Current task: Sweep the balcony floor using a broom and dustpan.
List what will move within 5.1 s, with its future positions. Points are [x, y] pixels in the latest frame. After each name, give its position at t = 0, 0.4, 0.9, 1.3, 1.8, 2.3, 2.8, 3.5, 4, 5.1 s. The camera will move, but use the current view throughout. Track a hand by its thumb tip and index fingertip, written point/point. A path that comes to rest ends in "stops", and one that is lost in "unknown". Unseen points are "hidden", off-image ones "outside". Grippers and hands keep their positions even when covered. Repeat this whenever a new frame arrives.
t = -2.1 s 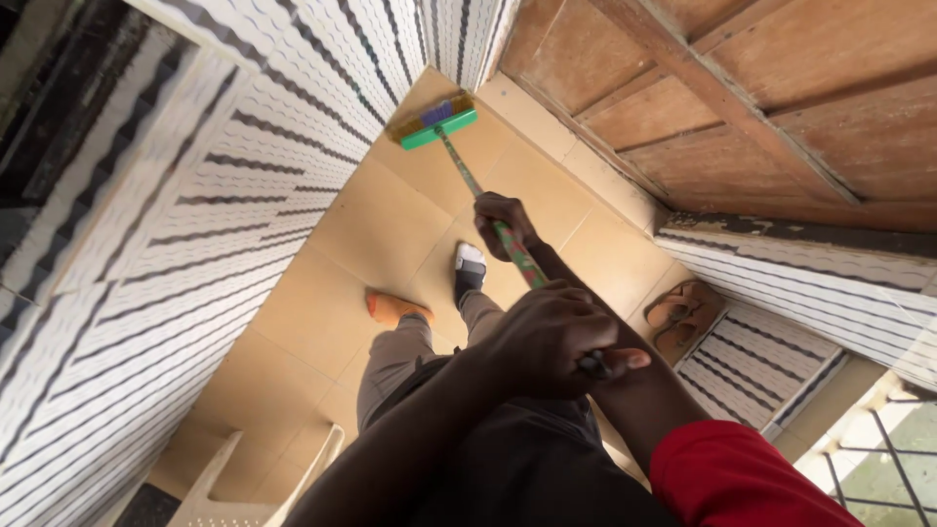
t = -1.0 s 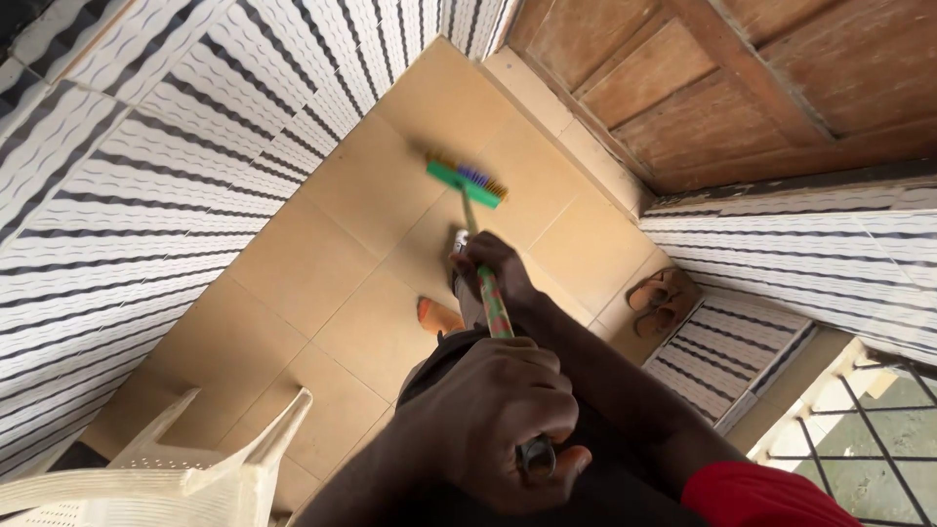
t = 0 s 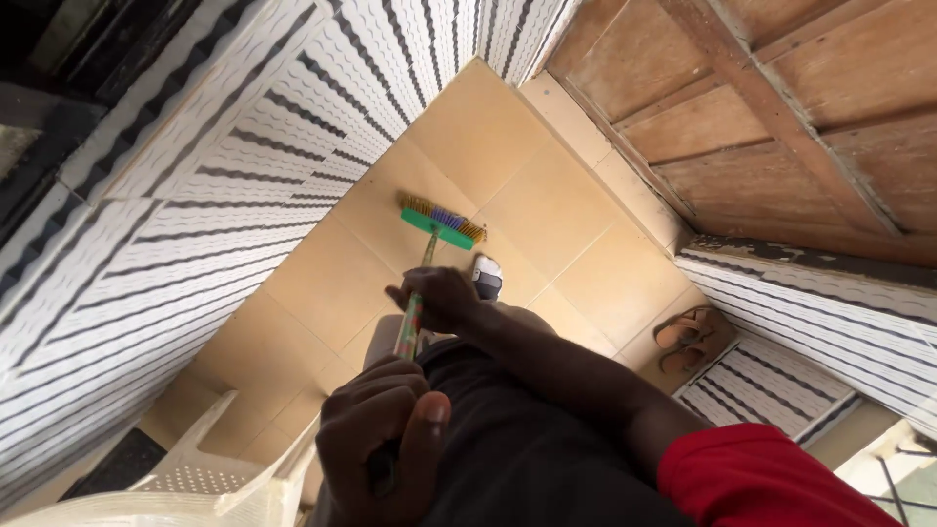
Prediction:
green broom with patterned handle: [429, 252] [457, 147] [313, 238] [320, 250] [450, 190] [424, 304] [538, 210] [633, 295] [706, 172] [661, 176]
left hand: [437, 399]/[408, 448] [384, 296]/[368, 330] [212, 410]/[166, 461] [197, 517]/outside [378, 328]/[350, 361] [422, 470]/[339, 476] [480, 362]/[436, 374] [702, 494]/[616, 477] [736, 325]/[709, 296] [637, 151]/[653, 85]
right hand: [391, 296]/[416, 301] [421, 209]/[429, 195] [318, 291]/[325, 279] [315, 272]/[315, 261] [395, 237]/[419, 231] [368, 298]/[390, 317] [466, 216]/[476, 228] [504, 255]/[518, 281] [602, 171]/[597, 181] [596, 123]/[572, 138]

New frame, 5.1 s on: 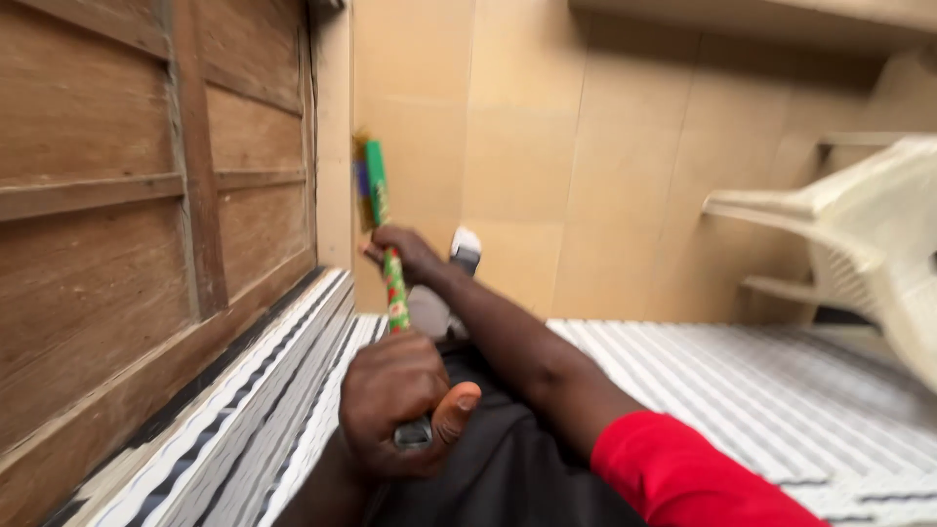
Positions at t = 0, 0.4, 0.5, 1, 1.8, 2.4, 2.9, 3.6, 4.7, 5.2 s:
green broom with patterned handle: [382, 209] [494, 211] [510, 210] [405, 140] [489, 109] outside [623, 26] [408, 13] [343, 9] [356, 49]
left hand: [490, 403]/[432, 428] [547, 424]/[492, 437] [542, 423]/[492, 440] [521, 286]/[467, 313] [400, 180]/[342, 217] outside/[353, 45] outside/[393, 24] outside outside/[166, 60] [345, 59]/[272, 99]
right hand: [361, 250]/[387, 255] [441, 249]/[464, 254] [447, 247]/[470, 253] [377, 193]/[387, 192] [425, 155]/[441, 170] [367, 97]/[388, 108] [502, 110]/[520, 130] [329, 135]/[368, 151] [309, 129]/[341, 150] [315, 144]/[343, 159]

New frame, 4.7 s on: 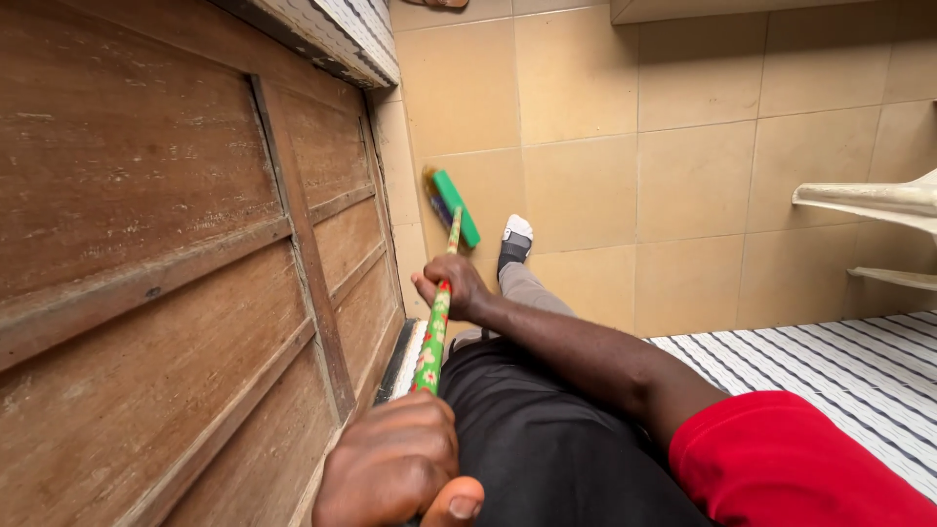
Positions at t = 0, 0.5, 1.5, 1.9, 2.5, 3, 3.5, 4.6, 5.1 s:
green broom with patterned handle: [454, 236] [461, 247] [553, 159] [458, 94] [580, 7] outside outside [487, 44] [519, 93]
left hand: [484, 481]/[425, 497] [516, 418]/[470, 457] [653, 505]/[550, 476] [501, 205]/[455, 248] [398, 105]/[340, 158] outside/[383, 38] outside/[366, 19] [456, 70]/[386, 141] [632, 170]/[564, 210]
right hand: [416, 278]/[444, 289] [419, 281]/[442, 286] [463, 208]/[489, 223] [405, 156]/[426, 167] [501, 108]/[518, 128] [382, 101]/[406, 113] [387, 96]/[409, 108] [445, 119]/[471, 137] [484, 160]/[509, 172]

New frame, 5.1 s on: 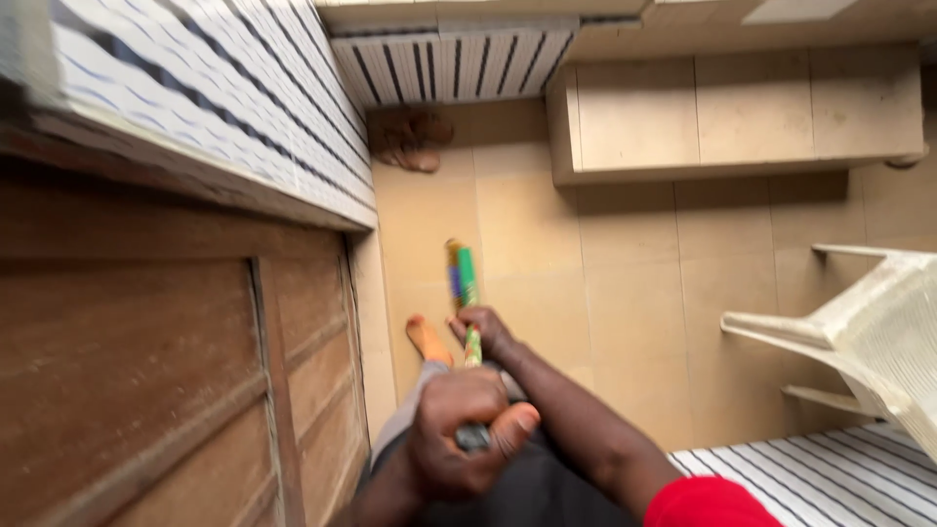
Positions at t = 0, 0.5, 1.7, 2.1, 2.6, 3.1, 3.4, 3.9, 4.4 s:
green broom with patterned handle: [470, 297] [555, 303] [443, 134] [520, 119] [460, 68] [514, 14] [526, 10] [529, 44] [543, 55]
left hand: [530, 416]/[489, 439] [565, 415]/[522, 434] [453, 167]/[398, 178] [447, 112]/[400, 125] [518, 91]/[462, 102] [584, 95]/[520, 79] [634, 82]/[590, 84] [687, 93]/[644, 91] [713, 79]/[709, 61]
right hand: [448, 322]/[468, 332] [511, 318]/[526, 330] [427, 214]/[448, 221] [482, 201]/[500, 213] [428, 164]/[452, 172] [469, 126]/[496, 130] [503, 95]/[513, 112] [526, 105]/[532, 124] [551, 102]/[555, 121]

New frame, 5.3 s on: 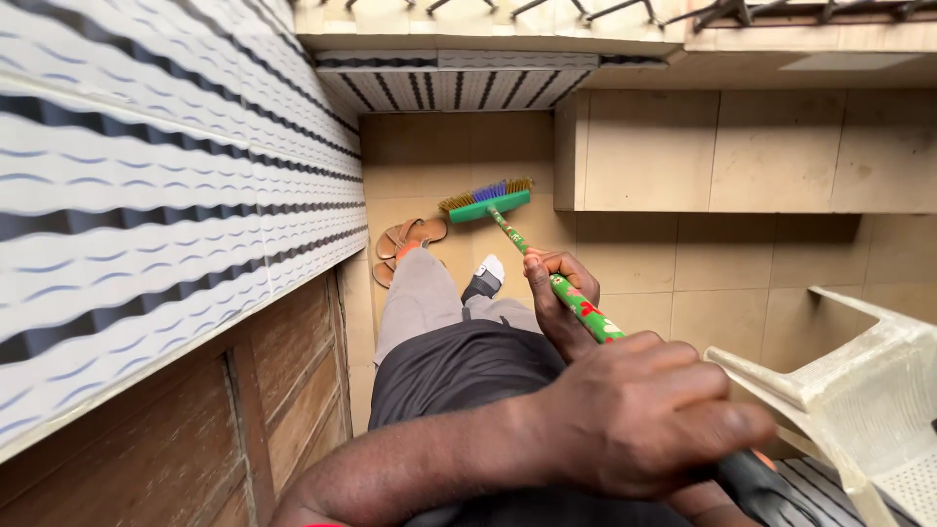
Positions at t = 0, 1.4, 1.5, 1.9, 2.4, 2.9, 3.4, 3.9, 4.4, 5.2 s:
green broom with patterned handle: [512, 234] [339, 110] [321, 134] [389, 127] [351, 110] [401, 95] [390, 100] [474, 136] [381, 139] [410, 104]
left hand: [717, 459]/[739, 424] [294, 175]/[285, 213] [255, 167]/[257, 209] [253, 169]/[262, 213] [477, 274]/[403, 262] [591, 238]/[528, 263] [645, 239]/[590, 257] [661, 387]/[620, 379] [541, 281]/[482, 296] [419, 178]/[375, 204]
right hand: [529, 257]/[532, 272] [335, 208]/[354, 207] [323, 215]/[341, 211] [360, 198]/[377, 204] [363, 193]/[361, 184] [434, 171]/[428, 170] [438, 175]/[429, 173] [487, 205]/[482, 200] [376, 197]/[381, 182] [364, 159]/[386, 175]

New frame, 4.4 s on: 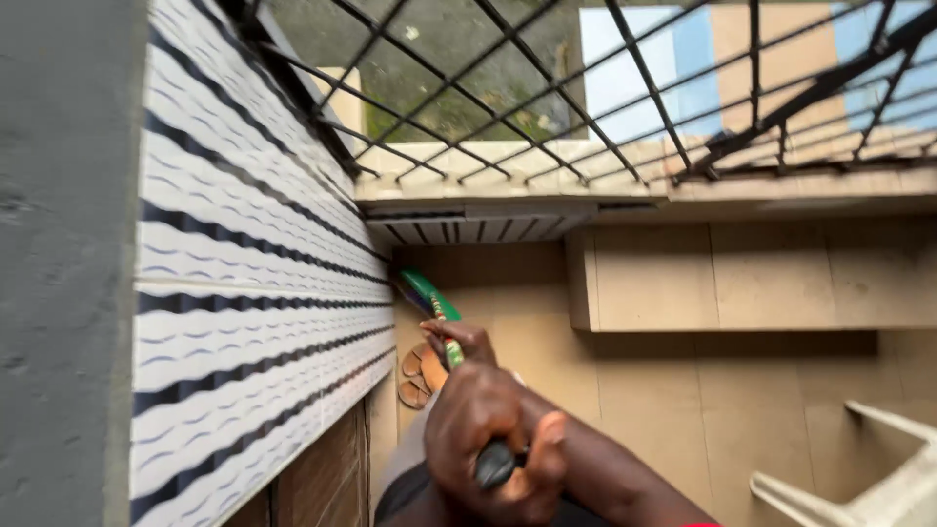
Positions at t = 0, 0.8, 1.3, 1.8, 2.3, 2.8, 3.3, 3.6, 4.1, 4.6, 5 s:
green broom with patterned handle: [438, 310] [453, 274] [415, 256] [509, 272] [495, 270] [569, 296] [598, 328] [604, 321] [589, 345] [572, 319] [563, 326]
left hand: [564, 437]/[525, 446] [472, 350]/[441, 368] [413, 310]/[383, 333] [507, 371]/[467, 371] [540, 372]/[496, 372] [678, 495]/[625, 474] outside outside/[759, 520] outside [769, 487]/[725, 496] outside
right hand: [422, 340]/[426, 327] [409, 304]/[426, 316] [378, 301]/[401, 310] [467, 308]/[484, 324] [458, 300]/[472, 317] [509, 326]/[532, 341] [565, 342]/[572, 360] [586, 315]/[582, 329] [589, 357]/[588, 372] [573, 319]/[570, 325] [566, 342]/[565, 350]

